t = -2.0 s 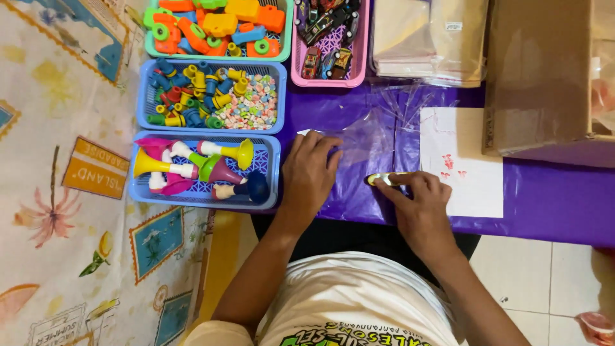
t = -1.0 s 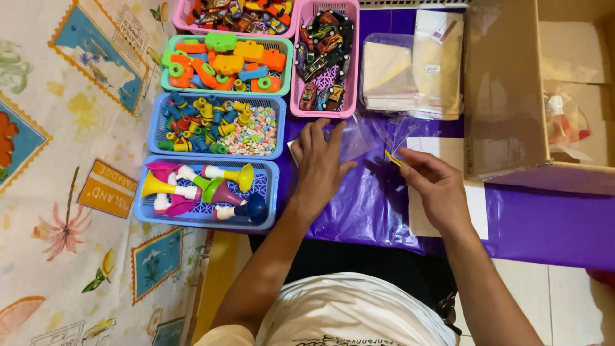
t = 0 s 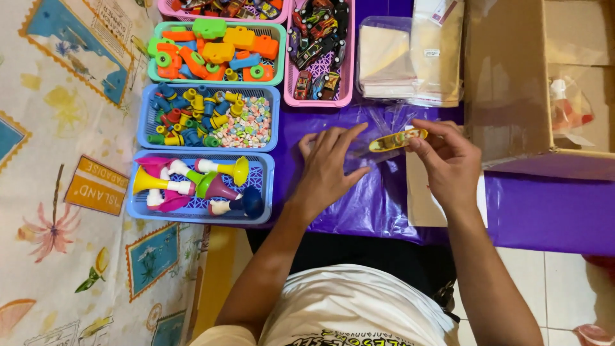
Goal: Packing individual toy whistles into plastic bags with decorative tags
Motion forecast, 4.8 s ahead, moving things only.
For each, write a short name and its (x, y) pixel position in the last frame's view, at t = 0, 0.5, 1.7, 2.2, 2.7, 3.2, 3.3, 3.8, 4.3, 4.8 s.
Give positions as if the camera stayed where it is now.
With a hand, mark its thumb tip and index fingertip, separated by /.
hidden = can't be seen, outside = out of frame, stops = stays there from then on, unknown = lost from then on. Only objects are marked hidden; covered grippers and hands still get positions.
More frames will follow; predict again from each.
yellow toy finger skateboard: (398, 140) (365, 160) (370, 179) (374, 179) (373, 183) (374, 195) (374, 193) (370, 194) (378, 193) (370, 192)
small clear plastic bag with white header: (350, 150) (350, 158) (368, 180) (373, 183) (372, 188) (375, 192) (375, 190) (374, 191) (377, 184) (374, 185)
left hand: (367, 173)/(364, 126) (370, 177)/(366, 130) (372, 176)/(370, 147) (379, 173)/(378, 149) (378, 175)/(378, 149) (380, 176)/(385, 157) (380, 175)/(385, 156) (370, 169)/(371, 160) (373, 181)/(369, 167) (369, 170)/(362, 150)
right hand: (409, 139)/(415, 122) (378, 148)/(391, 144) (390, 164)/(387, 152) (390, 168)/(392, 162) (394, 169)/(383, 158) (392, 177)/(379, 173) (392, 177)/(379, 174) (405, 169)/(405, 159) (406, 162)/(407, 160) (405, 170)/(405, 169)

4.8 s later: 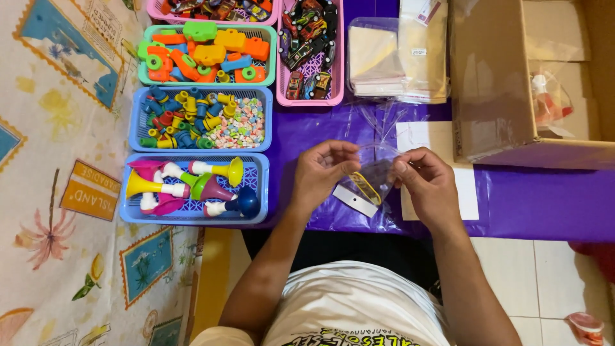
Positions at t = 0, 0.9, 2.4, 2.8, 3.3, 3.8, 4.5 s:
left hand: (363, 165)/(355, 146) (356, 152)/(354, 150) (349, 149)/(348, 144) (351, 151)/(350, 147) (352, 150)/(349, 147) (355, 152)/(353, 146) (362, 161)/(368, 149)
right hand: (398, 163)/(398, 163) (403, 158)/(405, 161) (394, 160)/(394, 163) (384, 167)/(391, 164) (388, 164)/(393, 162) (403, 153)/(411, 151) (372, 150)/(367, 144)

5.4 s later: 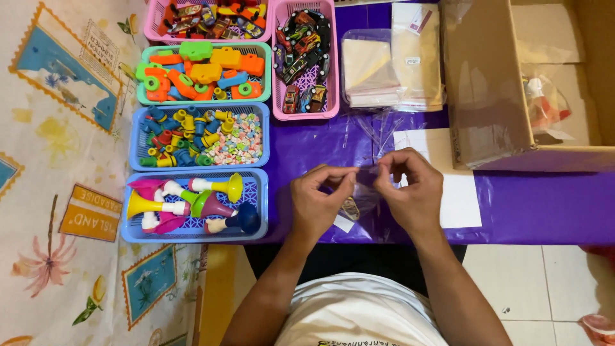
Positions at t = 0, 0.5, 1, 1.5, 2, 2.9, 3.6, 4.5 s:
yellow toy finger skateboard: (349, 205) (327, 188) (327, 189) (349, 193) (361, 195) (361, 201) (364, 204) (368, 199)
small clear plastic bag with white header: (356, 197) (329, 173) (330, 175) (349, 180) (360, 181) (361, 191) (365, 197) (367, 193)
left hand: (354, 175)/(357, 169) (307, 154)/(308, 144) (304, 154)/(304, 146) (325, 153)/(325, 146) (332, 158)/(334, 147) (345, 167)/(347, 158) (346, 170)/(351, 160) (355, 167)/(357, 161)
right hand: (380, 166)/(381, 163) (439, 147)/(440, 148) (403, 134)/(398, 117) (395, 136)/(396, 121) (397, 143)/(378, 142) (386, 169)/(385, 162) (391, 171)/(388, 166) (395, 166)/(391, 162)

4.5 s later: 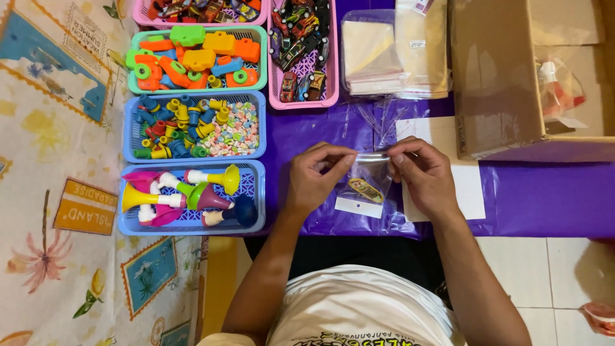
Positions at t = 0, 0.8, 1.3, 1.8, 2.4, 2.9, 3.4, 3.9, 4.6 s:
yellow toy finger skateboard: (366, 190) (365, 189) (363, 188) (365, 188) (358, 189) (354, 192) (345, 191) (355, 195) (347, 197)
small clear plastic bag with white header: (365, 185) (365, 183) (363, 183) (364, 184) (359, 187) (356, 190) (348, 190) (355, 193) (352, 193)
left hand: (352, 158)/(355, 151) (352, 160)/(348, 139) (350, 158)/(346, 136) (353, 159)/(349, 137) (356, 157)/(351, 138) (364, 160)/(363, 153) (357, 159)/(354, 143) (363, 162)/(360, 137) (351, 159)/(340, 123)
right hand: (396, 156)/(391, 152) (397, 155)/(390, 151) (393, 156)/(390, 150) (384, 161)/(387, 143) (374, 161)/(374, 152) (370, 164)/(372, 156) (374, 165)/(370, 161) (369, 171)/(368, 153) (385, 172)/(382, 174)

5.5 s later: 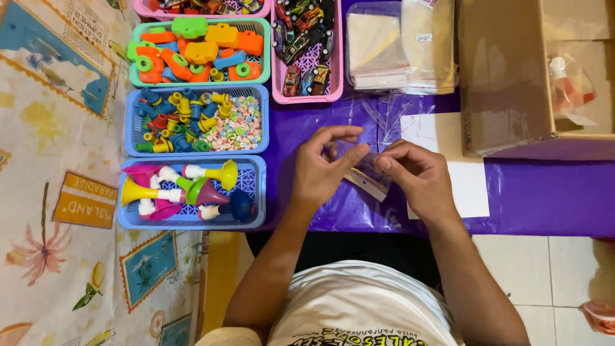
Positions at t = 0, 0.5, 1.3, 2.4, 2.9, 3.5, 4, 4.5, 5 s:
yellow toy finger skateboard: (365, 177) (360, 184) outside hidden hidden hidden hidden hidden hidden
small clear plastic bag with white header: (365, 173) (365, 176) outside (562, 81) stops
left hand: (368, 149)/(358, 130) (362, 151)/(360, 153) (358, 149)/(371, 138) (366, 158)/(364, 139) (366, 158)/(363, 139) (407, 134)/(420, 114) (412, 124)/(418, 110) (414, 126)/(416, 108) (414, 129)/(424, 99)
right hand: (379, 159)/(377, 161) (389, 159)/(387, 174) outside (426, 100)/(424, 85) (426, 89)/(424, 90) (426, 89)/(428, 86) (430, 82)/(428, 81) (428, 87)/(425, 88) (432, 94)/(428, 94)

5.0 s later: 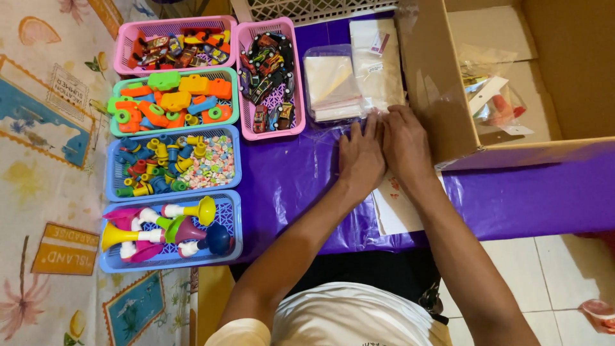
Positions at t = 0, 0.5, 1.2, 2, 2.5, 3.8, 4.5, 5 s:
long clear plastic bag with white header: hidden hidden hidden (376, 73) (376, 75) (392, 150) (336, 186) (318, 201)
left hand: (375, 151)/(380, 124) (375, 152)/(381, 122) (375, 151)/(375, 128) (376, 151)/(381, 134) (372, 142)/(374, 116) (344, 184)/(364, 133) (297, 189)/(287, 171) (295, 194)/(266, 162)
right hand: (385, 120)/(383, 120) (384, 114)/(386, 117) (383, 109)/(385, 112) (394, 106)/(393, 105) (395, 108)/(393, 107) (454, 179)/(452, 179) (382, 206)/(384, 186) (360, 220)/(366, 200)

